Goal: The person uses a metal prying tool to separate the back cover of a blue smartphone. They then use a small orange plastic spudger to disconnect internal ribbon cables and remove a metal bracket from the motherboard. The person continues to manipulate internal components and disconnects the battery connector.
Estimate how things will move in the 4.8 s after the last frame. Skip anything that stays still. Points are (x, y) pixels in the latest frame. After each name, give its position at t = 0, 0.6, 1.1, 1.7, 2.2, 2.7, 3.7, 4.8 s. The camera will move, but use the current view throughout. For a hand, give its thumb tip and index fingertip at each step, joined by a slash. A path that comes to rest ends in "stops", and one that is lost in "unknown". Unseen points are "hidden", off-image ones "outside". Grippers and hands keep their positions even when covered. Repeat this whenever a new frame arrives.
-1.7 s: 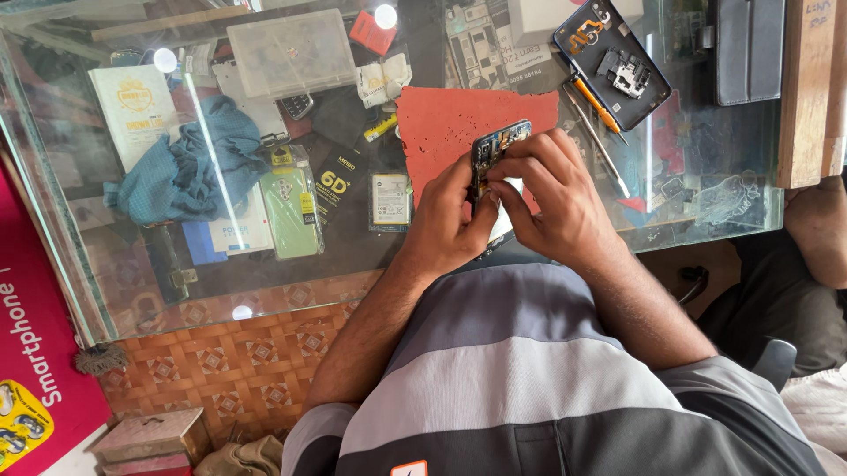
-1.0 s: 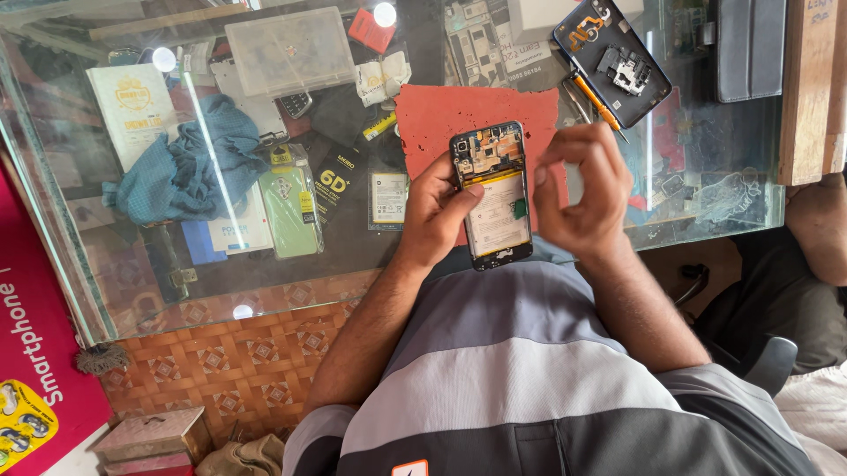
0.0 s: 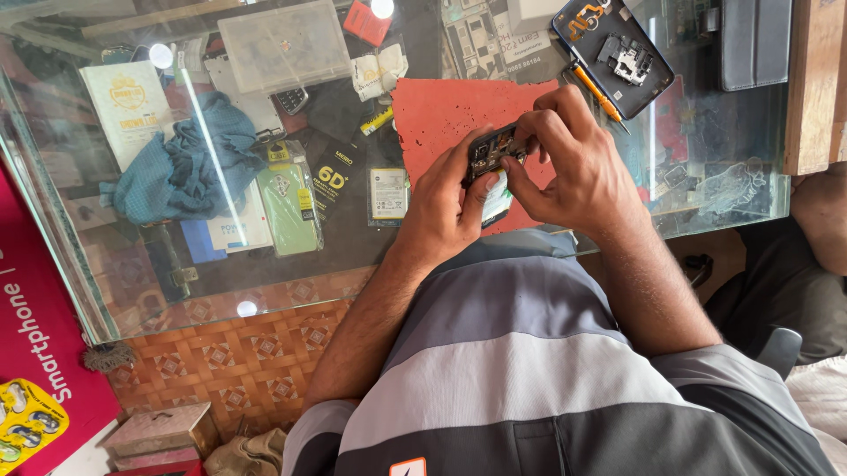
left hand: (494, 173)/(486, 128) (501, 174)/(496, 129) (501, 173)/(499, 131) (492, 170)/(484, 129) (487, 175)/(489, 131) (492, 178)/(502, 136) (496, 176)/(496, 131) (482, 163)/(479, 121)
right hand: (510, 159)/(522, 129) (519, 164)/(538, 141) (520, 164)/(537, 139) (528, 159)/(525, 129) (507, 154)/(513, 139) (510, 152)/(526, 140) (505, 157)/(519, 146) (519, 174)/(514, 160)

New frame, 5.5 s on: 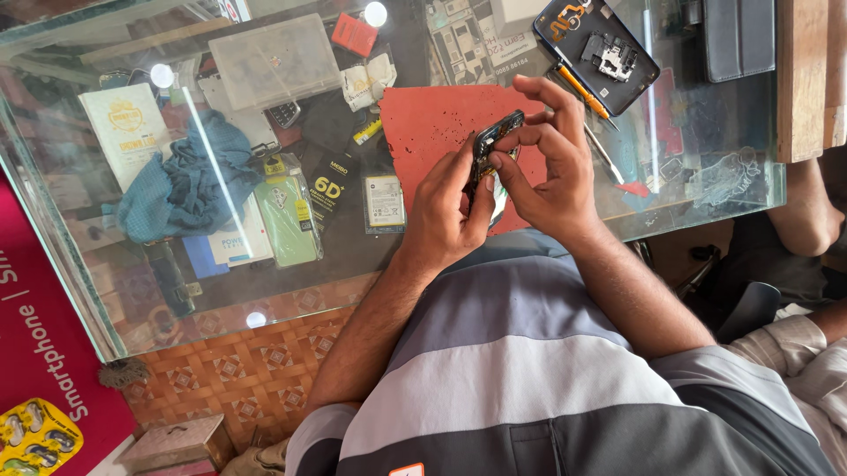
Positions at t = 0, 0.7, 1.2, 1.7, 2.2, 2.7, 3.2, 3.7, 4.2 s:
opened smartphone with exposed board: (491, 165) (488, 164) (488, 162) (488, 167) (485, 156) (472, 163) (475, 156) (482, 159) (481, 161)
small camera module: hidden hidden hidden (543, 131) (529, 164) (530, 164) (530, 164) (530, 164) hidden
left hand: (489, 176)/(479, 126) (489, 180)/(483, 129) (484, 172)/(476, 124) (477, 172)/(470, 128) (477, 170)/(470, 125) (482, 153)/(467, 135) (484, 155)/(466, 130) (492, 159)/(473, 133) (491, 165)/(474, 139)
right hand: (493, 158)/(502, 144) (493, 157)/(505, 155) (491, 151)/(492, 137) (549, 130)/(554, 119) (511, 160)/(507, 132) (517, 158)/(524, 140) (506, 145)/(511, 139) (518, 148)/(523, 142) (512, 140)/(521, 137)

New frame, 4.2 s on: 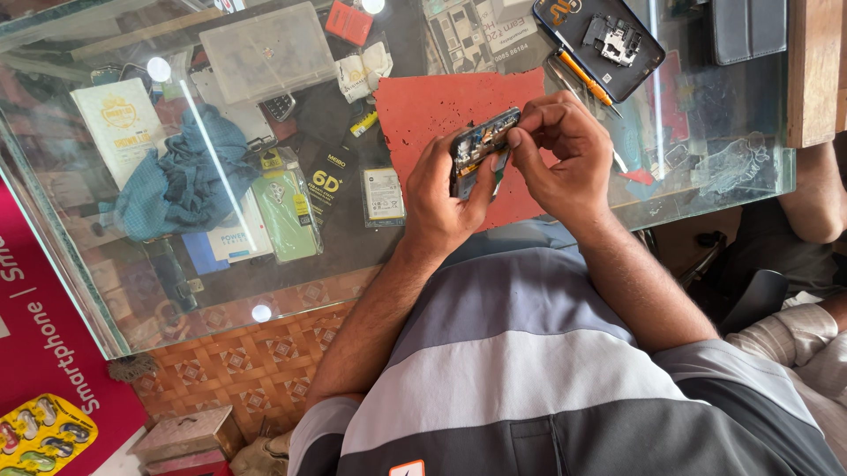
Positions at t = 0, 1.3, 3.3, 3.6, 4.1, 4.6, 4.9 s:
opened smartphone with exposed board: (482, 153) (492, 172) (462, 173) (478, 197) (481, 210) stops
left hand: (491, 158)/(473, 131) (499, 177)/(484, 158) (477, 155)/(456, 131) (495, 182)/(471, 147) (502, 200)/(468, 167) stops
right hand: (514, 131)/(523, 127) (517, 160)/(522, 153) outside (596, 121)/(588, 111) (559, 165)/(565, 161) (554, 167)/(559, 163) (560, 160)/(567, 152)

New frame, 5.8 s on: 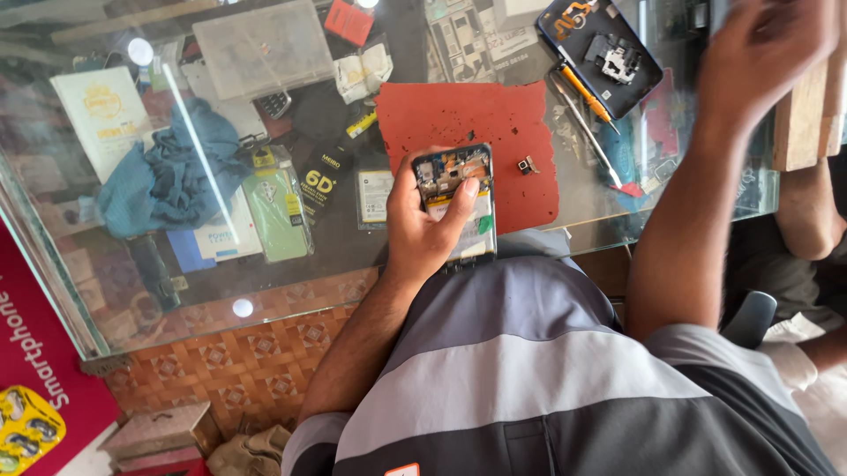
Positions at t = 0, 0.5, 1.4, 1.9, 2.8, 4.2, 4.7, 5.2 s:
opened smartphone with exposed board: (458, 205) (451, 191) (453, 190) (459, 188) (470, 232) (498, 256) stops
long metal prying tool: (586, 132) (586, 132) (586, 132) (586, 132) (666, 139) (646, 157) (657, 171) (643, 164)
small round metal tin: hidden hidden (667, 123) (650, 128) stops
left hand: (471, 185)/(452, 157) (461, 165)/(443, 143) (464, 167)/(447, 139) (470, 178)/(446, 137) (483, 215)/(444, 151) (516, 253)/(496, 173) (516, 250)/(496, 173) (519, 253)/(506, 188)
right hand: outside outside (663, 149)/(671, 142) (596, 126)/(612, 127) (660, 136)/(656, 124) (580, 183)/(621, 165) (580, 186)/(624, 171) (581, 188)/(618, 174)

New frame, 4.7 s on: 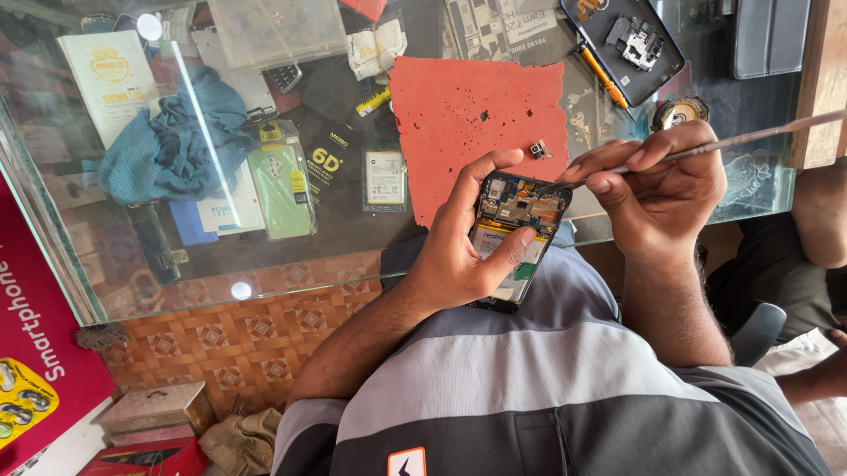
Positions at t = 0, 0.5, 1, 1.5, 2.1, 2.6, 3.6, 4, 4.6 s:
long metal prying tool: (701, 149) (684, 143) (673, 141) (657, 133) (658, 138) (661, 141) (671, 145) (668, 145) (550, 121)
left hand: (529, 237)/(513, 157) (533, 240)/(523, 173) (530, 245)/(526, 190) (527, 241)/(524, 192) (509, 220)/(504, 180) (499, 201)/(489, 191) (514, 218)/(495, 207) (513, 219)/(500, 171) (502, 221)/(502, 183)
right hand: (599, 175)/(646, 161) (601, 177)/(638, 164) (596, 174)/(632, 164) (592, 168)/(621, 154) (584, 173)/(620, 158) (582, 177)/(620, 162) (588, 177)/(629, 162) (592, 176)/(628, 160) (543, 172)/(556, 133)

